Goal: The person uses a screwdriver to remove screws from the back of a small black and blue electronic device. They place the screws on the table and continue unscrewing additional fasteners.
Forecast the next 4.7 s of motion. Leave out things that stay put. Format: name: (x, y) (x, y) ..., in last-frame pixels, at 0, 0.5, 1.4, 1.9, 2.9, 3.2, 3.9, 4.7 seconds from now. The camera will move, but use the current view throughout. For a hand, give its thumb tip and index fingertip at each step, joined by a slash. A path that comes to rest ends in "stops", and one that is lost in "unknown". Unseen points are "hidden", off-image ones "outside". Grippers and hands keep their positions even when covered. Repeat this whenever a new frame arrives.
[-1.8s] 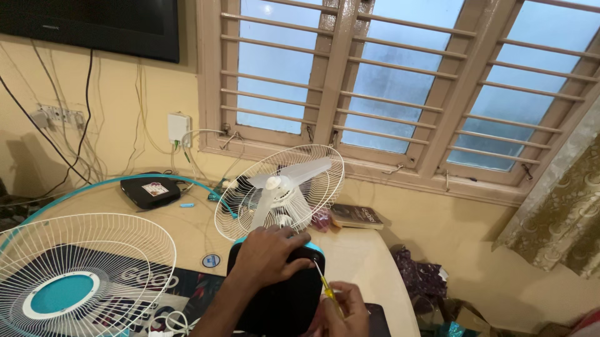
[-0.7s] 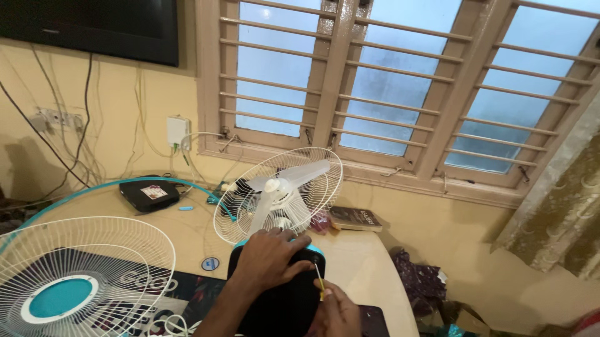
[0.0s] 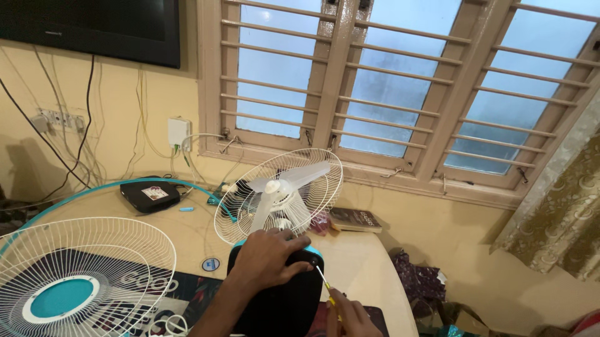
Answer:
right hand: (333, 304)/(336, 289) (328, 304)/(331, 293) (324, 286)/(317, 275) (331, 294)/(327, 284) (331, 299)/(332, 288) (332, 301)/(333, 291) (333, 311)/(336, 290) (330, 292)/(329, 281)

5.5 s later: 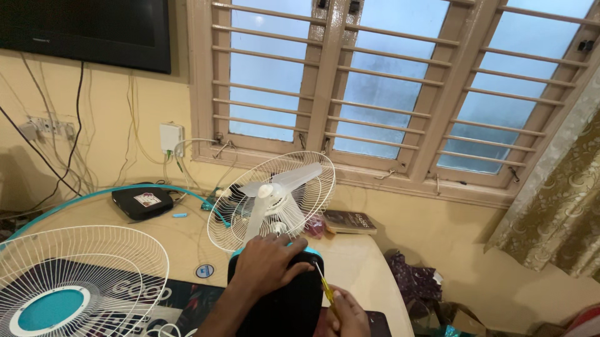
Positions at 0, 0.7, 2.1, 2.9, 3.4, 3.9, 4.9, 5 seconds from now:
right hand: (336, 293)/(325, 289) (340, 314)/(337, 298) (322, 291)/(330, 283) (325, 290)/(329, 278) (321, 287)/(324, 284) (334, 286)/(325, 287) (339, 301)/(338, 289) (335, 303)/(341, 281)

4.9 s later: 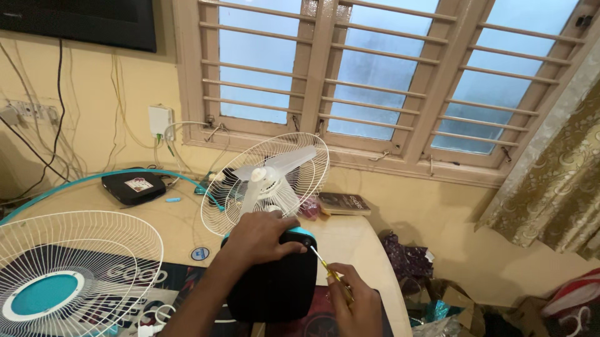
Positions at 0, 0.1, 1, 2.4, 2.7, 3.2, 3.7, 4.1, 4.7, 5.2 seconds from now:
yellow-handled screwdriver: (327, 267) (327, 268) (317, 262) (314, 261) (315, 264) (315, 269) (321, 268) (317, 262) stops
right hand: (332, 280)/(332, 269) (329, 282)/(334, 261) (321, 285)/(321, 260) (317, 271)/(316, 259) (323, 269)/(315, 263) (324, 274)/(312, 268) (322, 279)/(326, 264) (321, 280)/(321, 259) (317, 282)/(317, 255) (316, 260)/(319, 259)

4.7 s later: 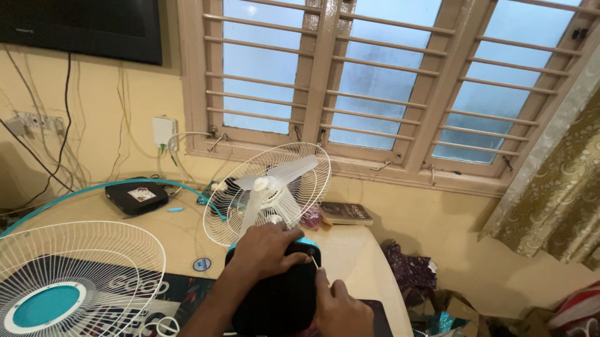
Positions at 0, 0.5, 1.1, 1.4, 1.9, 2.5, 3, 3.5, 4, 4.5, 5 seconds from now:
yellow-handled screwdriver: (318, 268) (320, 272) (317, 276) (318, 277) (335, 277) (319, 271) (317, 268) (314, 262) (313, 262) (318, 275) (317, 278)
right hand: (321, 293)/(321, 266) (321, 272)/(323, 270) (321, 278)/(315, 278) (328, 276)/(317, 274) (338, 284)/(337, 282) (325, 293)/(324, 268) (324, 291)/(322, 267) (302, 319)/(319, 260) (315, 286)/(317, 264) (321, 284)/(314, 272) (327, 282)/(311, 270)

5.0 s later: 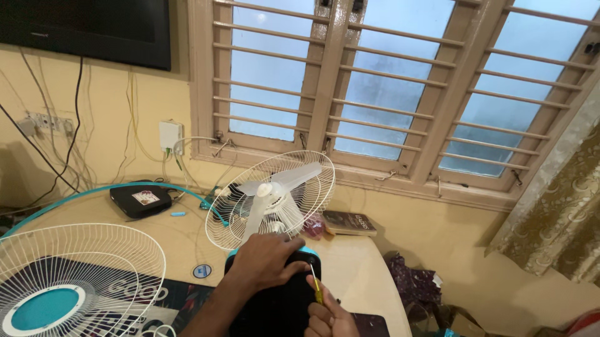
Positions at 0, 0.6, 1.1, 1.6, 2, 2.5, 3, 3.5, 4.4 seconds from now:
yellow-handled screwdriver: (317, 286) (332, 285) (321, 283) (319, 277) (317, 276) (316, 275) (322, 284) (320, 285) (322, 278)
right hand: (328, 291)/(312, 278) (336, 301)/(339, 286) (331, 305)/(331, 288) (332, 303)/(326, 277) (320, 306)/(322, 272) (318, 299)/(323, 275) (329, 289)/(321, 284) (333, 296)/(317, 292) (330, 298)/(329, 278)

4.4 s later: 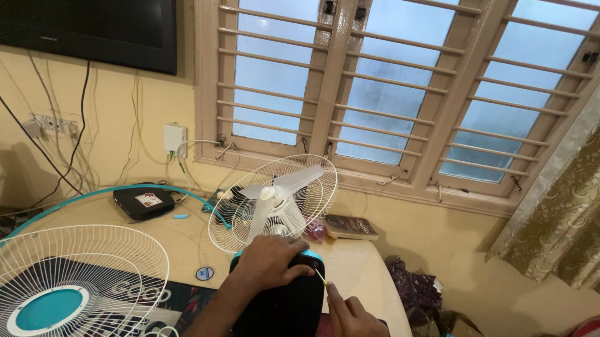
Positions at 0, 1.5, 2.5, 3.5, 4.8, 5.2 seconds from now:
yellow-handled screwdriver: (324, 282) (322, 289) (326, 285) (325, 283) (332, 292) (328, 283)
right hand: (333, 302)/(332, 282) (332, 291)/(319, 287) (332, 303)/(334, 287) (328, 287)/(334, 289) (335, 302)/(339, 291) (333, 298)/(334, 279)

